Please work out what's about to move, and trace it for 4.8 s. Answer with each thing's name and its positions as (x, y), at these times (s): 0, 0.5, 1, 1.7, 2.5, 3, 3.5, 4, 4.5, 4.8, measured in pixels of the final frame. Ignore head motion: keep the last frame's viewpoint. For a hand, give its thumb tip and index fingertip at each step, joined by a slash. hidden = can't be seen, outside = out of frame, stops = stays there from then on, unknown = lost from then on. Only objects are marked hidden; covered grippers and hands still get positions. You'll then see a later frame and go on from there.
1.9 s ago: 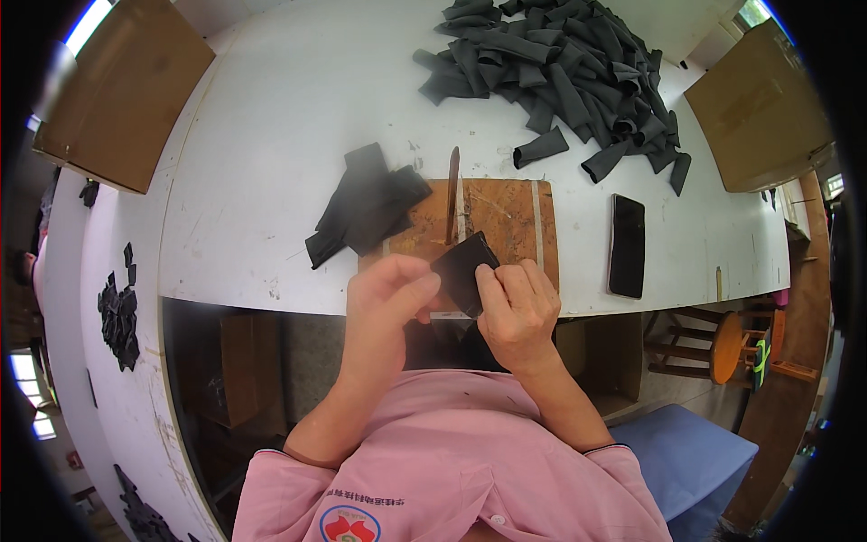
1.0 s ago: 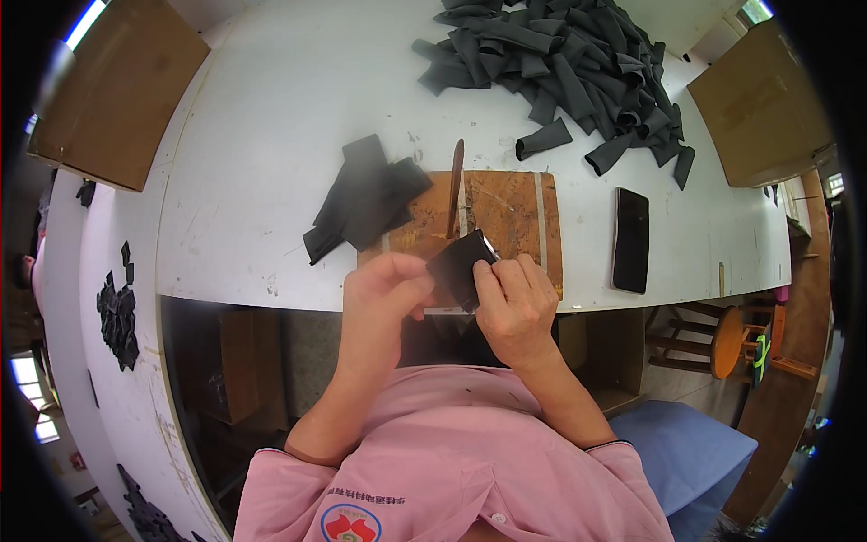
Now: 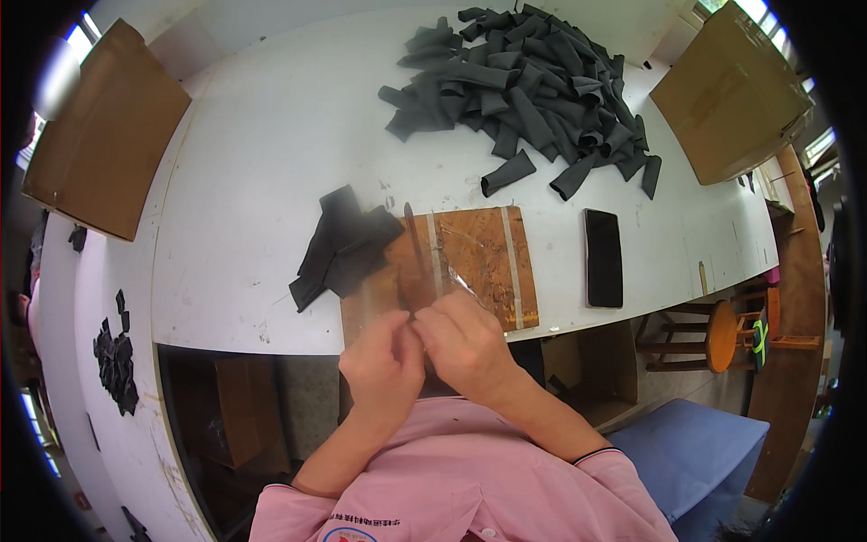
dark grey fabric sleeve: (412, 322) (412, 310) (428, 364) (406, 277) (428, 228) (442, 235) (419, 229) (402, 238) hidden hidden
left hand: (407, 326)/(404, 321) (407, 323)/(401, 302) (425, 374)/(431, 316) (356, 263)/(390, 193) (405, 239)/(409, 213) (455, 243)/(447, 227) (389, 220)/(400, 205) (355, 228)/(365, 222) (343, 213)/(326, 212) (324, 201)/(320, 199)
right hand: (424, 331)/(424, 314) (425, 315)/(421, 316) (436, 311)/(434, 327) (426, 224)/(437, 248) (435, 217)/(445, 220) (426, 260)/(431, 239) (415, 261)/(432, 251) (412, 267)/(437, 266) (484, 178)/(496, 205) (456, 294)/(463, 303)

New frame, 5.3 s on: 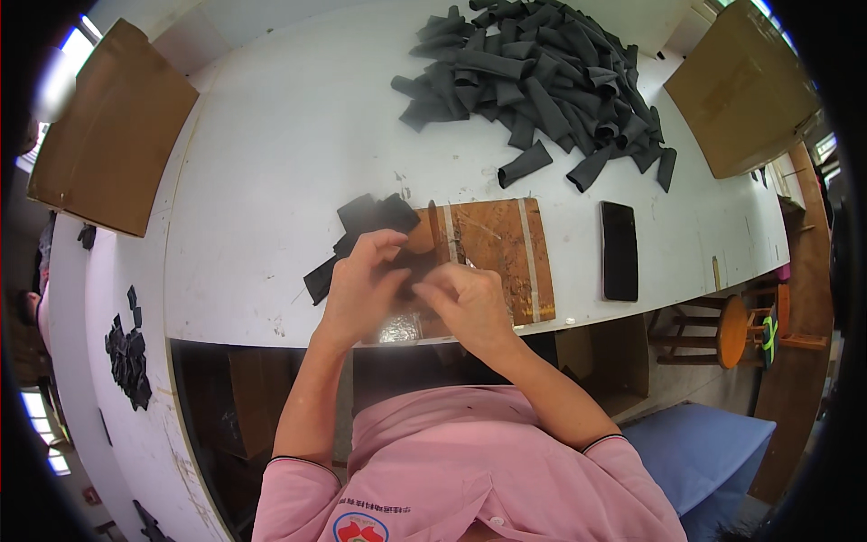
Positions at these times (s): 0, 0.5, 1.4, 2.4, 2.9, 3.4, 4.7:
dark grey fabric sleeve: (409, 271) (434, 279) (463, 288) (463, 295) (460, 296) (459, 297) (453, 299)
left hand: (396, 270)/(394, 237) (405, 277)/(410, 249) (429, 280)/(428, 281) (440, 306)/(442, 305) (436, 307)/(438, 307) (431, 310)/(436, 305) (443, 322)/(434, 291)
right hand: (419, 291)/(432, 282) (441, 294)/(454, 294) (473, 296)/(473, 303) (486, 319)/(482, 298) (481, 318)/(480, 301) (478, 319)/(478, 300) (462, 311)/(458, 312)

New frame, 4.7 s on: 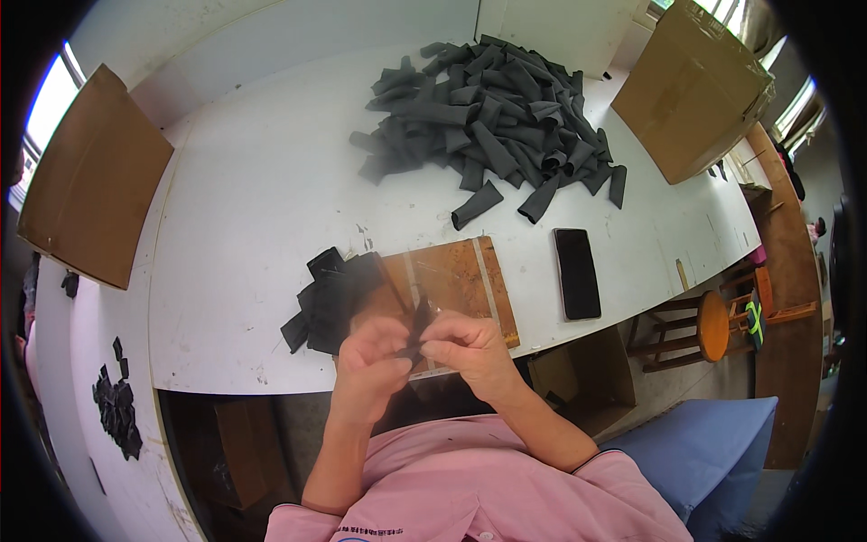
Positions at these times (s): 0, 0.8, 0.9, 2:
dark grey fabric sleeve: (416, 336) (425, 391) (423, 366) (402, 426)
left hand: (408, 357)/(398, 330) (415, 412)/(406, 347) (418, 403)/(401, 337) (365, 422)/(409, 381)
right hand: (426, 346)/(423, 347) (431, 382)/(439, 388) (434, 368)/(441, 376) (415, 352)/(418, 362)

